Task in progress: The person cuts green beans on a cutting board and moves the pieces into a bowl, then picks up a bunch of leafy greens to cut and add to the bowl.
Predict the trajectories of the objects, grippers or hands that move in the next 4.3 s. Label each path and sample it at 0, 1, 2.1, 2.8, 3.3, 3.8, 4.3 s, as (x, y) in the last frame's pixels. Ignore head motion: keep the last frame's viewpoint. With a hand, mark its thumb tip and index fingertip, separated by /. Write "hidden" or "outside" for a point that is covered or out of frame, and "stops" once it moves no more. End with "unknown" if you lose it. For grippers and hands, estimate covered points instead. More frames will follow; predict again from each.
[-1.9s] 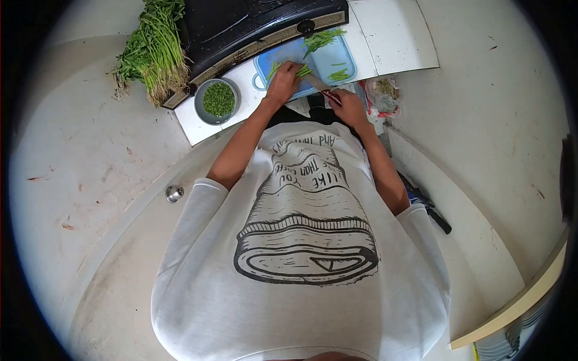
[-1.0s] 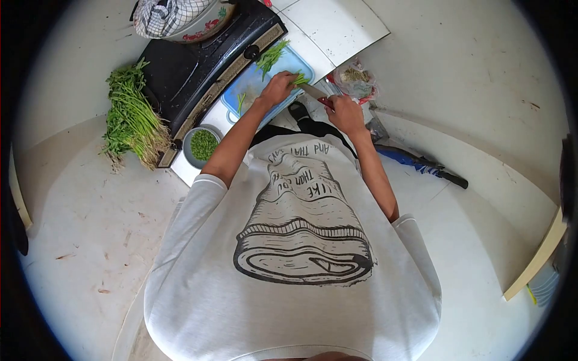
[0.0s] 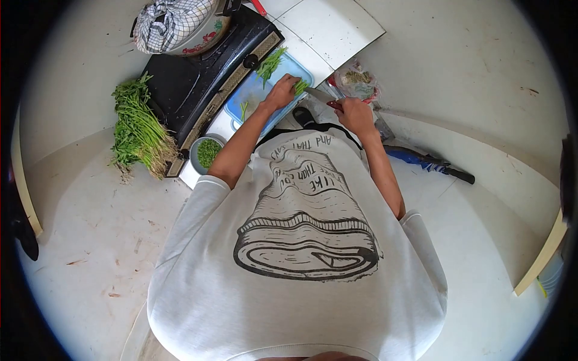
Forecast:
knife with red handle: (326, 99) (282, 104) (283, 103) (285, 109) (275, 107) (278, 103) (276, 101)
left hand: (294, 90)/(299, 79) (237, 119)/(232, 115) (250, 115)/(250, 111) (243, 119)/(242, 110) (245, 120)/(245, 111) (247, 114)/(244, 110) (252, 111)/(249, 106)
right hand: (339, 111)/(341, 108) (300, 109)/(298, 103) (301, 106)/(297, 100) (302, 111)/(297, 106) (291, 110)/(289, 105) (294, 105)/(292, 99) (293, 108)/(294, 102)

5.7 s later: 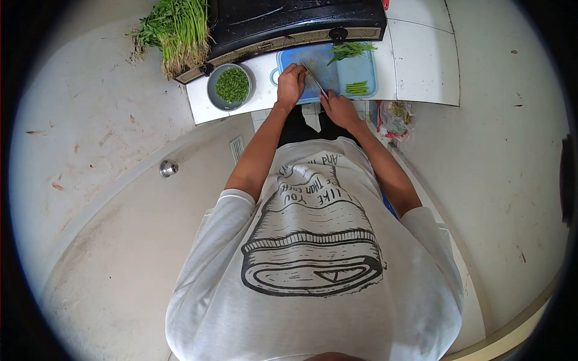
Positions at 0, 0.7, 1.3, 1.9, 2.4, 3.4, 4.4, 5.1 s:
knife with red handle: (318, 85) (317, 85) (311, 74) (315, 80) stops
right hand: (320, 97)/(331, 100) (316, 93)/(326, 96) (314, 89)/(323, 88) (317, 91)/(327, 90) stops

